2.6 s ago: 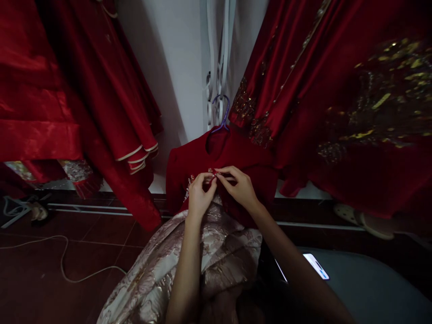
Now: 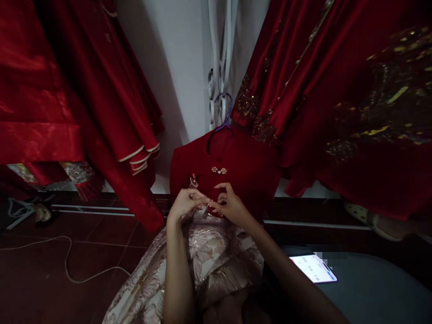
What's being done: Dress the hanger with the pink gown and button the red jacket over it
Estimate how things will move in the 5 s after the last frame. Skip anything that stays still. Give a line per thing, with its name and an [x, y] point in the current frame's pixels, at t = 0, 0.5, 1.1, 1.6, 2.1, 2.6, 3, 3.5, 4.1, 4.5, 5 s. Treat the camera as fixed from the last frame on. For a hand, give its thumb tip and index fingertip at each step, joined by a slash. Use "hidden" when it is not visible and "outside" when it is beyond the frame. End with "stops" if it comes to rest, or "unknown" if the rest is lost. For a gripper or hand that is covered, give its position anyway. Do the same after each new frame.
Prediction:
left hand: [209, 200]/[208, 199] [202, 190]/[198, 180] [198, 185]/[195, 180] [200, 184]/[196, 178] [201, 183]/[200, 176] [198, 182]/[198, 177] [199, 182]/[198, 178] [200, 184]/[198, 179] [197, 187]/[198, 184] [200, 203]/[199, 197] [206, 196]/[205, 191]
right hand: [210, 203]/[217, 190] [211, 199]/[215, 190] [206, 187]/[205, 181] [203, 182]/[201, 177] [205, 181]/[203, 176] [206, 182]/[204, 178] [206, 182]/[204, 178] [205, 182]/[204, 178] [214, 190]/[211, 189] [217, 205]/[216, 200] [218, 201]/[221, 196]

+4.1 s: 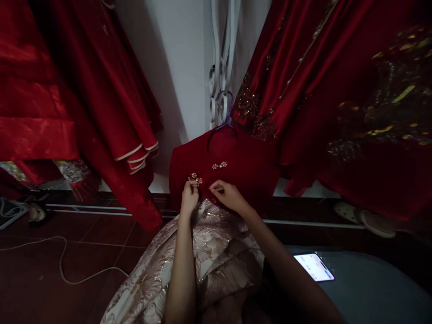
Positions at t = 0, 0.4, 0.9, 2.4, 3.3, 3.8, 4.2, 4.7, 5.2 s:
left hand: [197, 187]/[197, 184] [200, 202]/[198, 196] [205, 196]/[204, 191] [214, 199]/[212, 197] [211, 201]/[214, 199] [211, 203]/[210, 198] [215, 204]/[213, 201] stops
right hand: [214, 190]/[211, 189] [216, 205]/[216, 200] [218, 201]/[221, 196] [215, 196]/[216, 192] [216, 196]/[215, 193] [225, 208]/[223, 196] [221, 204]/[220, 198] [218, 204]/[218, 201] [216, 202]/[219, 200]

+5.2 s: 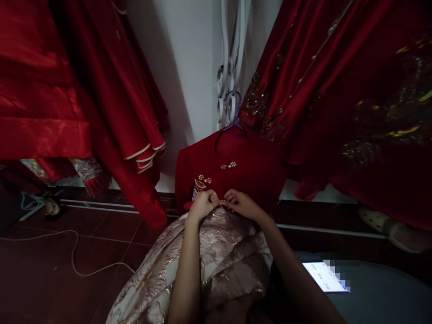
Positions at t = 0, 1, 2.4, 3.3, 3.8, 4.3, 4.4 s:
red jacket with jeweled clasps: [231, 169] [230, 171] [238, 168] [239, 156] [244, 157] [191, 199] [191, 200]
pink brocade gown: [209, 257] [209, 257] [209, 257] [209, 257] [209, 257] [221, 242] [221, 243]
purple wire hanger: [236, 122] [236, 122] [236, 122] [236, 122] [236, 122] [237, 139] [238, 140]
left hand: [220, 204]/[218, 203] [204, 183]/[206, 181] [235, 168]/[235, 165] [208, 160]/[202, 144] [185, 154]/[190, 150] [189, 201]/[192, 197] [189, 199]/[192, 193]
right hand: [222, 204]/[225, 201] [225, 215]/[225, 212] [243, 200]/[239, 196] [257, 148]/[265, 149] [270, 153]/[276, 158] [279, 149]/[275, 150] [279, 148]/[277, 148]

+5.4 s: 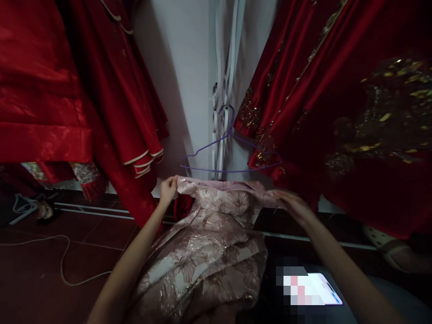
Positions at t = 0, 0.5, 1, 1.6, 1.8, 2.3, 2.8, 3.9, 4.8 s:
red jacket with jeweled clasps: [184, 205] [184, 205] [184, 205] [184, 205] [184, 205] [184, 205] [184, 205] [185, 200] [199, 187]
pink brocade gown: [209, 252] [209, 253] [205, 254] [207, 256] [210, 255] [207, 247] [209, 249] [216, 250] [216, 264]
left hand: [181, 179]/[183, 182] [233, 190]/[230, 189] [234, 196]/[233, 192] [232, 199]/[231, 196] [242, 202]/[242, 196] [179, 165]/[182, 168] [174, 168]/[176, 169] [180, 191]/[180, 194] [215, 137]/[213, 137]
right hand: [276, 196]/[274, 194] [275, 178]/[274, 176] [303, 183]/[306, 181] [298, 170]/[299, 168] [273, 156]/[273, 155] [272, 155]/[269, 150] [274, 154]/[269, 151] [267, 157]/[263, 154] [262, 161]/[261, 161]

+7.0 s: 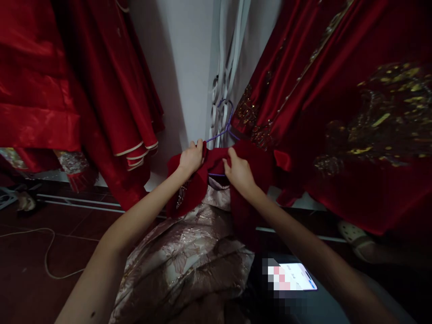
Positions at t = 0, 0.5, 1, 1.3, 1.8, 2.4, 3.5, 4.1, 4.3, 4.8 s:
left hand: [204, 155]/[200, 144] [198, 166]/[196, 159] [220, 173]/[218, 164] [216, 175]/[210, 171] [217, 175]/[215, 172] [220, 175]/[218, 170] [220, 174]/[221, 170] [208, 192]/[206, 184] [205, 191]/[203, 189] [220, 204]/[222, 185]
right hand: [224, 162]/[225, 158] [232, 168]/[235, 163] [223, 174]/[224, 168] [223, 175]/[221, 168] [222, 174]/[222, 168] [223, 173]/[223, 167] [221, 173]/[222, 163] [224, 201]/[228, 187] [221, 208]/[226, 189] [234, 191]/[238, 187]

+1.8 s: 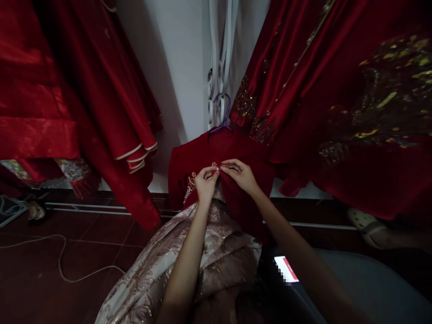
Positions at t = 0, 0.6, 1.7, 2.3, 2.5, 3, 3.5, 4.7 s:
left hand: [219, 172]/[216, 169] [222, 171]/[220, 167] [221, 170]/[223, 167] [211, 189]/[208, 182] [208, 189]/[206, 186] [224, 201]/[224, 182] unknown
right hand: [223, 171]/[223, 164] [225, 169]/[224, 163] [223, 169]/[223, 160] [228, 198]/[231, 183] [225, 204]/[229, 185] [237, 187]/[241, 182] [210, 193]/[216, 184] [200, 184]/[203, 180]

